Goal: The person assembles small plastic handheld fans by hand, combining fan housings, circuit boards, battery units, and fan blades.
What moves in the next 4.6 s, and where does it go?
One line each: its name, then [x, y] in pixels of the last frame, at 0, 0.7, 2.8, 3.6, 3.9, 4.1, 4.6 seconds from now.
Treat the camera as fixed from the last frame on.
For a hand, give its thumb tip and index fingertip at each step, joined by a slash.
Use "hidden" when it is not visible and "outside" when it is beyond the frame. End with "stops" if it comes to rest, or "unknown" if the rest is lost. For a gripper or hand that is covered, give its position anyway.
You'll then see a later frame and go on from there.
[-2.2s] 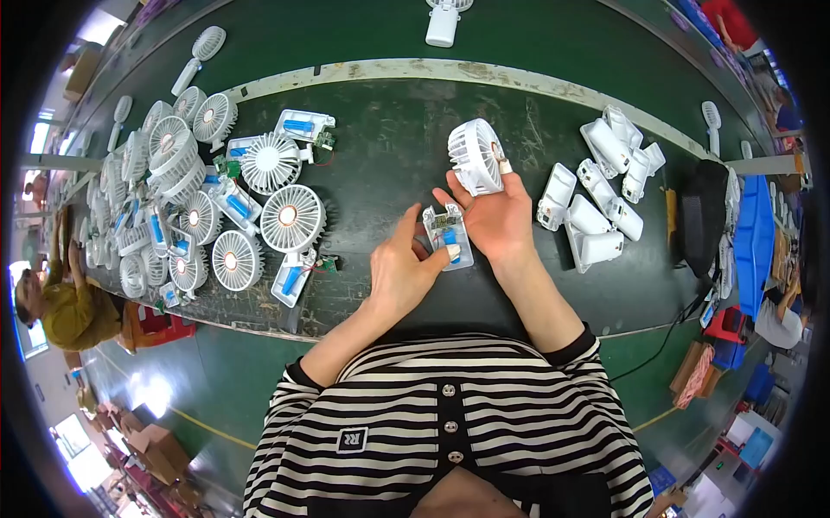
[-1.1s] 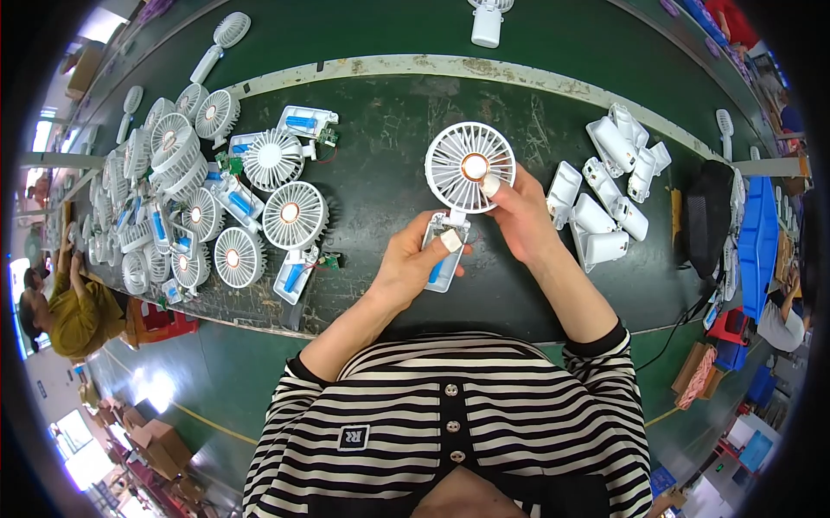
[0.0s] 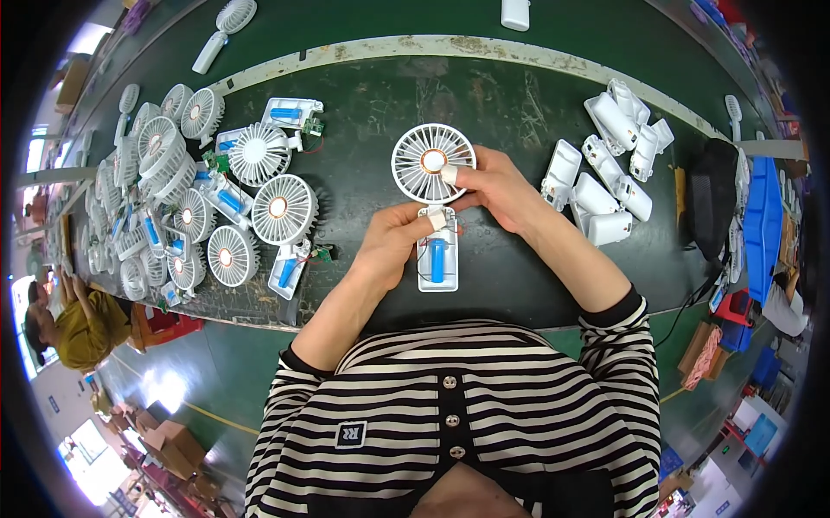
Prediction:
white round fan head: [433, 163] [370, 143] [410, 161] [403, 162] stops
white handle shell with blue battery: [437, 251] [421, 213] [438, 245] stops
white handle cover: [560, 175] [560, 175] [556, 168] [504, 173] [492, 199] [494, 194] [489, 192]
left hand: [436, 220]/[448, 214] [403, 188]/[411, 179] [420, 217]/[432, 210] [418, 213]/[431, 206] [422, 213]/[433, 208] [426, 215]/[437, 210] [420, 215]/[430, 207]
right hand: [445, 170]/[438, 161] [425, 242]/[428, 223] [554, 175]/[574, 150] [525, 176]/[531, 160] [504, 227]/[513, 187] [505, 224]/[511, 177] [469, 280]/[447, 247]

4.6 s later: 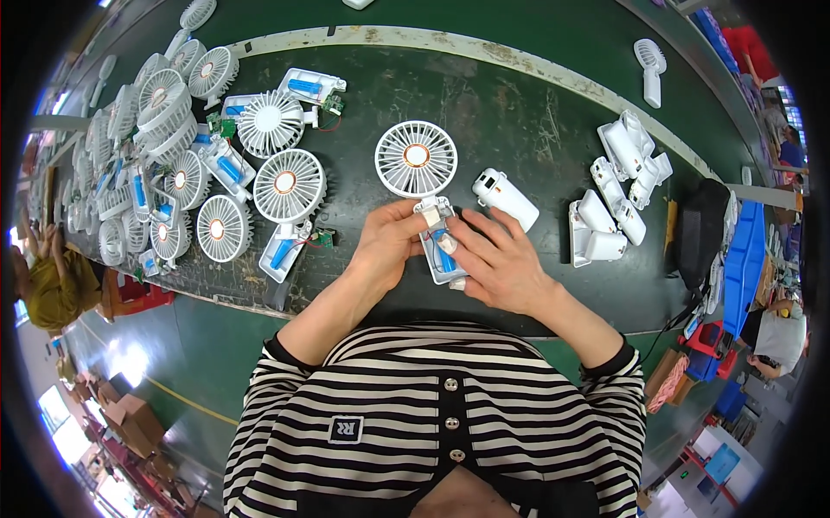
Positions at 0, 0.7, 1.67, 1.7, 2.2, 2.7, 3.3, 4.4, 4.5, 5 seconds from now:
white round fan head: [416, 159] [427, 169] [426, 167] [425, 168] [430, 171] stops
white handle cover: [506, 199] [506, 199] [489, 235] [495, 231] [508, 200] [505, 188] stops
left hand: [430, 211]/[440, 204] [441, 223]/[449, 218] [435, 212]/[450, 214] [439, 218]/[450, 215] [443, 233]/[451, 222] [434, 218]/[448, 219] [443, 233]/[452, 225] [438, 229]/[446, 222] stops
right hand: [469, 282]/[455, 246] [497, 260]/[493, 216] [485, 266]/[505, 218] [491, 258]/[512, 212] [505, 223]/[523, 190] [469, 236]/[462, 225] [468, 237]/[459, 224] [460, 233]/[453, 217] [465, 230]/[459, 216] [463, 236]/[460, 227]

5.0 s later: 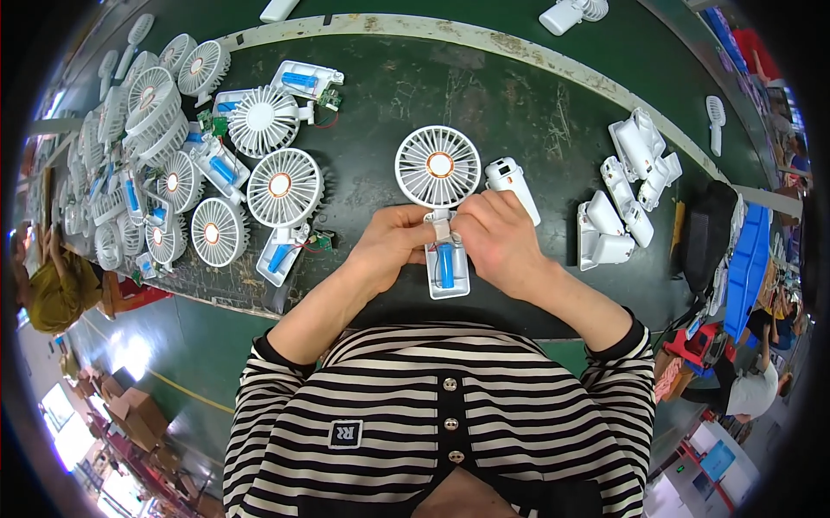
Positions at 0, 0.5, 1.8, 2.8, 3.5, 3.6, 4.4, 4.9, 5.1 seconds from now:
white round fan head: [437, 166] [429, 168] [430, 173] [430, 169] [431, 163] [429, 162] [448, 151] [617, 9] [628, 10]
white handle shell with blue battery: [446, 258] [449, 257] [444, 253] [453, 255] [460, 257] [460, 257] [477, 249] [632, 36] [642, 51]
white handle cover: [512, 188] [512, 188] [444, 261] [453, 252] [460, 254] [460, 254] [477, 246] [632, 36] [642, 51]
left hand: [438, 228]/[449, 221] [440, 220]/[448, 216] [424, 194]/[449, 206] [449, 212]/[456, 216] [445, 214]/[459, 205] [446, 216]/[461, 205] [466, 223]/[471, 193] [462, 259]/[476, 235] [467, 275]/[480, 249]
right hand: [467, 238]/[464, 230] [492, 233]/[496, 212] [449, 294]/[466, 243] [451, 274]/[471, 234] [448, 261]/[444, 247] [449, 265]/[444, 246] [456, 245]/[451, 227] [616, 53]/[632, 45] [543, 31]/[558, 11]

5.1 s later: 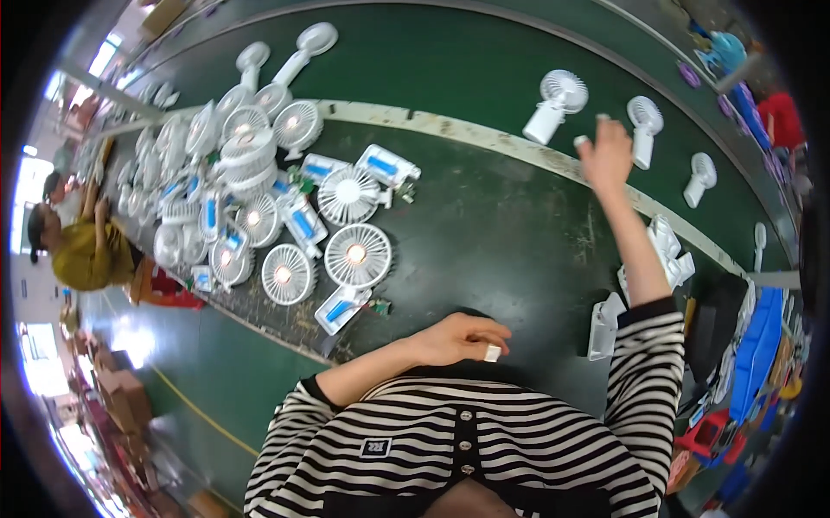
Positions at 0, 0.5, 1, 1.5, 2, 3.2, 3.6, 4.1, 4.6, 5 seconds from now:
white round fan head: [358, 255] [361, 251] [504, 249] [521, 249] [569, 250] [513, 271] [509, 261] [492, 250] [529, 296] [532, 299]
white handle shell with blue battery: [341, 308] [341, 308] [414, 292] [433, 307] [450, 308] [465, 333] [469, 326] [460, 325] [450, 356] [455, 357]
small green circuit board: [381, 307] [381, 307] [450, 306] [471, 305] [493, 295] [474, 361] [477, 348] [465, 324] [460, 361] [467, 354]
left hand: [493, 353]/[508, 333] [481, 402]/[503, 385] [415, 293]/[409, 263] [453, 294]/[451, 285] [471, 291]/[477, 287] [467, 340]/[495, 313] [493, 304]/[495, 305] [476, 280]/[485, 294] [490, 318]/[497, 324] [492, 324]/[498, 328]
right hand: [584, 146]/[598, 127] [366, 275]/[379, 221] [499, 261]/[527, 215] [518, 250]/[550, 214] [578, 251]/[595, 218] [506, 278]/[520, 224] [504, 268]/[522, 218] [520, 326]/[518, 315] [482, 364]/[475, 347] [488, 369]/[486, 348]

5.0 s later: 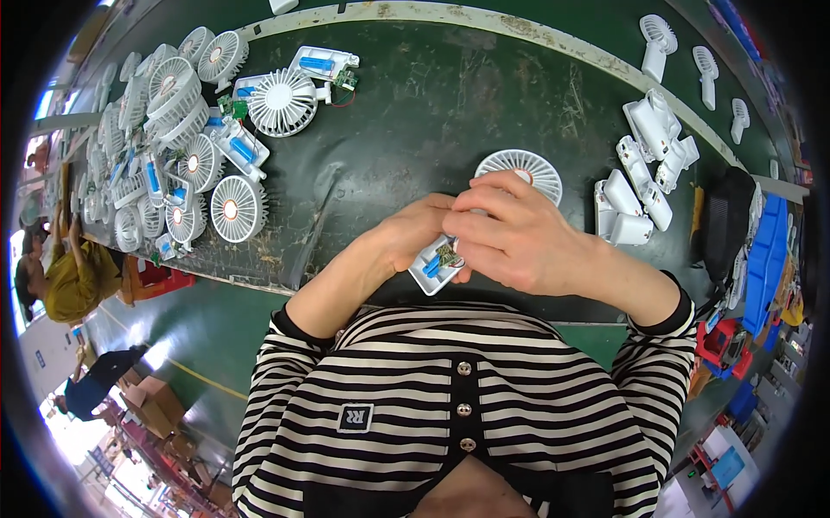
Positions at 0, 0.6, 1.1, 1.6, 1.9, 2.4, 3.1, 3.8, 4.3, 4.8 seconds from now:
white round fan head: [519, 179] [491, 149] [481, 141] [471, 132] [467, 131] [469, 132] [468, 136] [469, 144] [472, 144] [475, 146]
white handle shell with blue battery: [438, 262] [448, 240] [455, 230] [469, 226] [470, 228] [469, 228] [468, 231] stops
small green circuit board: [450, 255] [457, 234] [472, 209] [474, 194] [476, 188] [474, 188] [470, 205] stops
left hand: [475, 216]/[485, 220] [464, 193]/[479, 199] [461, 184]/[481, 193] [455, 172]/[473, 182] [455, 171]/[474, 185] [451, 172]/[471, 184] [453, 174]/[469, 192] [470, 204]/[474, 212] [472, 222]/[477, 206] [471, 232]/[480, 212]
right hand: [478, 270]/[469, 244] [481, 246]/[478, 230] [496, 227]/[494, 213] [507, 199]/[499, 191] [506, 196]/[499, 186] [505, 194]/[499, 186] [500, 215]/[496, 202] [491, 225]/[493, 212] [493, 229]/[495, 219] [492, 231]/[497, 220]

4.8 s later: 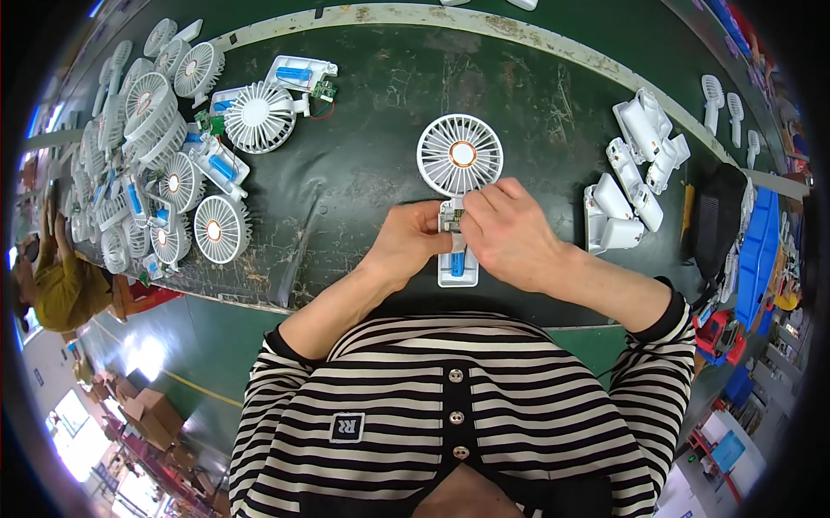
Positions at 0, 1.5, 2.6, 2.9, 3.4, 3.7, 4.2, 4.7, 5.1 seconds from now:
white round fan head: [459, 154] [434, 149] [452, 151] [440, 132] [432, 138] [435, 141] [439, 145] stops
white handle shell with blue battery: [458, 249] [440, 233] [459, 246] [448, 228] [443, 232] [447, 235] [451, 238] [459, 236] [460, 237]
small green circuit board: [451, 220] hidden [465, 214] [450, 200] [446, 206] [449, 209] [453, 214] [458, 213] [462, 213]
white handle cover: [639, 128] [639, 128] [639, 128] [639, 124] [583, 131] [573, 112] [571, 105] [528, 195] [499, 230]
white handle cover: hidden hidden [623, 125] [623, 125] [589, 147] [569, 145] stops
left hand: [457, 243]/[465, 222] [437, 208]/[438, 194] [453, 217]/[462, 201] [446, 192]/[453, 187] [437, 199]/[449, 191] [438, 202]/[451, 193] [444, 202]/[455, 198] [451, 204]/[461, 200] [451, 205]/[463, 197]
right hand: [479, 242]/[483, 231] [473, 201]/[468, 201] [478, 227]/[485, 206] [644, 136]/[654, 131] [589, 172]/[576, 142] [635, 181]/[633, 161] [573, 132]/[586, 116] [518, 230]/[549, 182] [498, 259]/[521, 210]

